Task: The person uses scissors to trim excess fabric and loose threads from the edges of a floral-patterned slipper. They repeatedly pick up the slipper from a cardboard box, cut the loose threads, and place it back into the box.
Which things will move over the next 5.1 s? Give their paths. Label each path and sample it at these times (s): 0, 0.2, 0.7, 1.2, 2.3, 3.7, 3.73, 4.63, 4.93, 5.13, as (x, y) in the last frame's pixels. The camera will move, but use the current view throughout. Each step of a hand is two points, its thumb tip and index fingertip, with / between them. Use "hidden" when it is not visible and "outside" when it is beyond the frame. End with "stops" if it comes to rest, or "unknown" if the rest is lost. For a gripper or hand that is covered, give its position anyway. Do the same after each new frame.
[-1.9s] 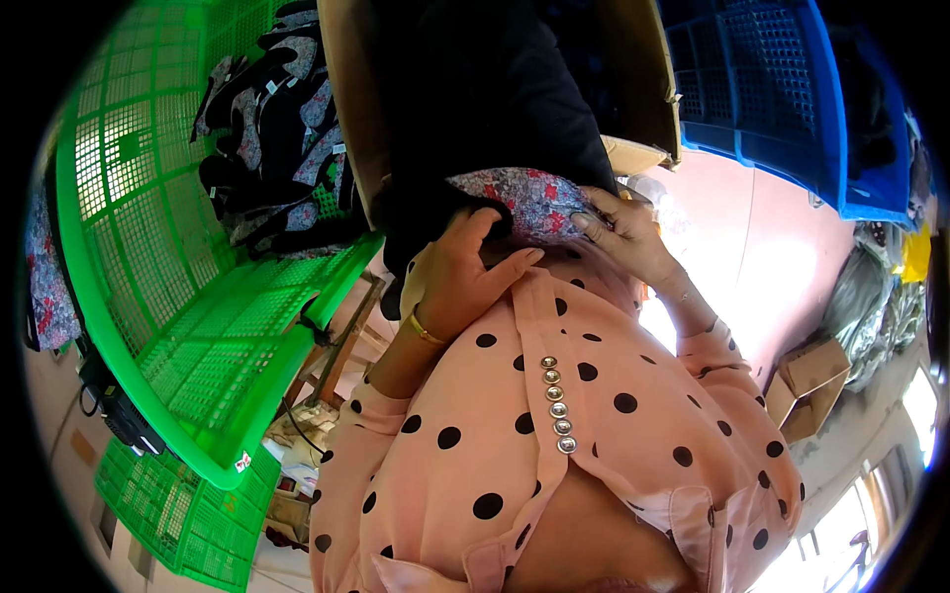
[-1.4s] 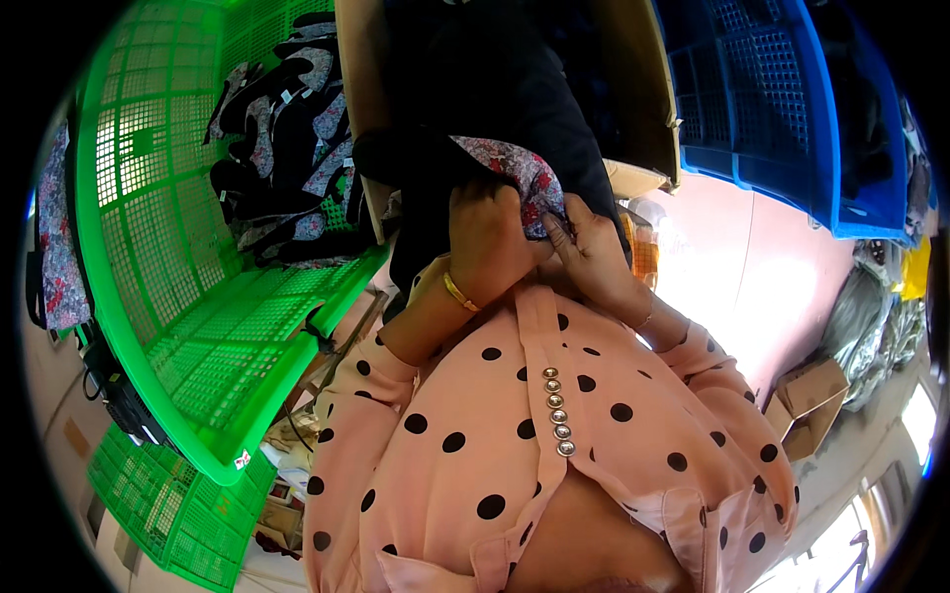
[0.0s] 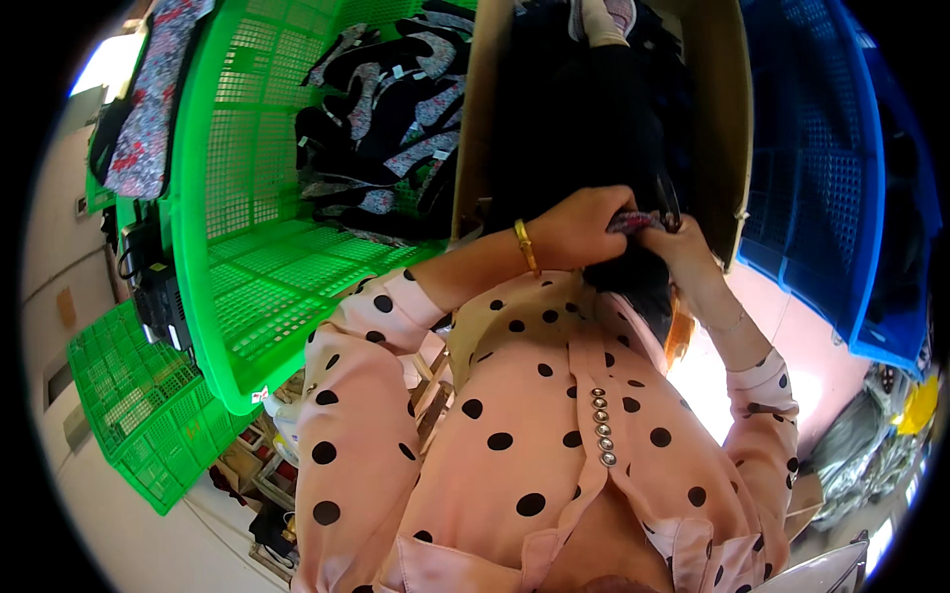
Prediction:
floral slipper with black sole: (631, 245) (622, 171) (632, 208) (630, 176) (922, 222) hidden hidden hidden hidden hidden
floral slipper with black sole: hidden hidden hidden hidden (422, 119) (609, 276) (610, 280) (606, 288) stops
small thread-snip scissors: (668, 203) (642, 151) (655, 216) (666, 179) (859, 237) (678, 276) (679, 280) (659, 262) (678, 241) (670, 284)
left hand: (619, 239)/(623, 217) (607, 175)/(609, 159) (609, 191)/(614, 177) (605, 190)/(617, 154) (422, 139)/(416, 132) (602, 266)/(615, 235) (605, 268)/(619, 239) (619, 236)/(610, 236) (607, 221)/(602, 223) (591, 198)/(593, 208)
right hand: (633, 229)/(632, 236) (618, 170)/(625, 176) (633, 239)/(643, 207) (639, 198)/(648, 174) (879, 226)/(853, 213) (643, 279)/(645, 259) (644, 283)/(647, 263) (638, 270)/(668, 271) (666, 254)/(674, 258) (646, 301)/(650, 284)

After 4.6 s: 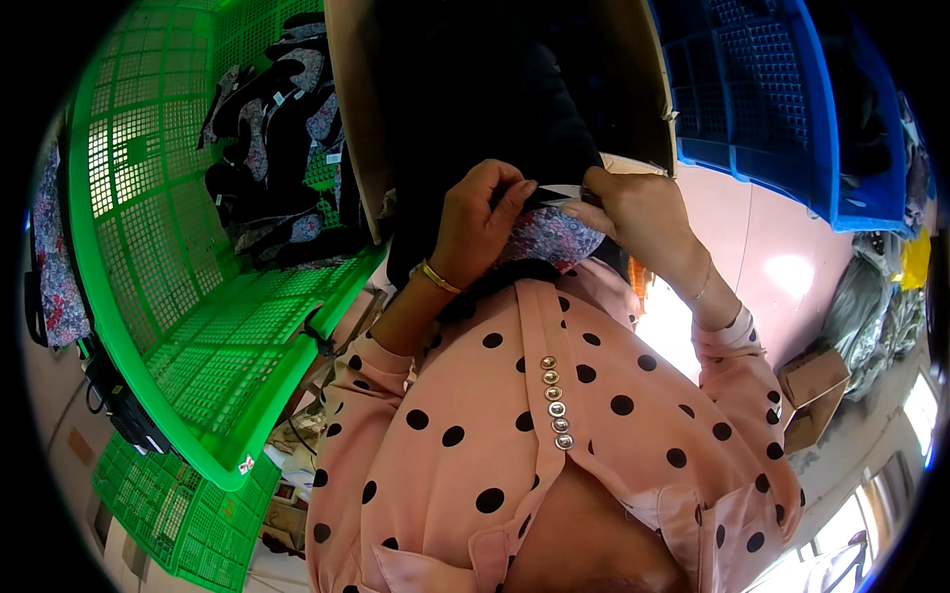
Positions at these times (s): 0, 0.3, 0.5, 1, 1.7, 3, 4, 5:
floral slipper with black sole: (534, 242) (535, 240) (533, 239) (517, 191) (486, 154) (493, 173) (508, 161) (486, 248)
small thread-snip scissors: (585, 194) (599, 164) (609, 213) (624, 153) (640, 110) (574, 130) (599, 138) (644, 156)
left hand: (528, 183)/(520, 185) (511, 171)/(508, 175) (485, 154)/(493, 163) (534, 190)/(534, 120) (401, 180)/(416, 152) (577, 109)/(574, 109) (529, 144)/(526, 129) (594, 273)/(597, 243)
right hand: (563, 211)/(599, 200) (589, 184)/(604, 184) (588, 239)/(588, 219) (601, 165)/(582, 162) (656, 104)/(616, 117) (571, 142)/(578, 160) (575, 144)/(595, 130) (626, 174)/(636, 162)

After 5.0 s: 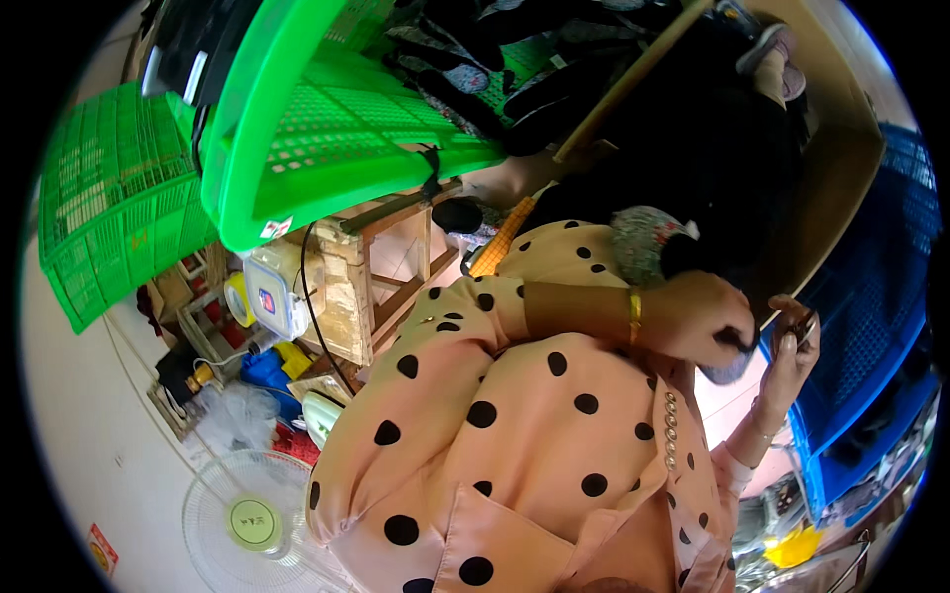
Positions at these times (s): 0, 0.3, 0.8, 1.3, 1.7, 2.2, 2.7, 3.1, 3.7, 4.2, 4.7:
floral slipper with black sole: (675, 270) (710, 359) (703, 343) (692, 303) (731, 290) (717, 299) (701, 287) (693, 241) (695, 243) (696, 244) (713, 242)
small thread-snip scissors: (800, 326) (770, 361) (753, 326) (747, 322) (770, 307) (754, 321) (753, 309) (763, 244) (744, 260) (745, 263) (755, 259)
left hand: (732, 359)/(745, 344) (732, 363)/(749, 346) (665, 400)/(694, 335) (683, 375)/(694, 349) (716, 302)/(732, 273) (721, 287)/(735, 273) (725, 248)/(732, 249) (726, 198)/(736, 185) (706, 200)/(723, 199) (715, 191)/(724, 182) (713, 190)/(765, 176)
right hand: (791, 327)/(786, 321) (746, 398)/(749, 344) (716, 357)/(738, 337) (707, 385)/(721, 308) (727, 300)/(740, 280) (709, 320)/(719, 316) (719, 297)/(736, 293) (740, 235)/(746, 246) (738, 259)/(745, 263) (733, 256)/(744, 267) (756, 265)/(750, 269)

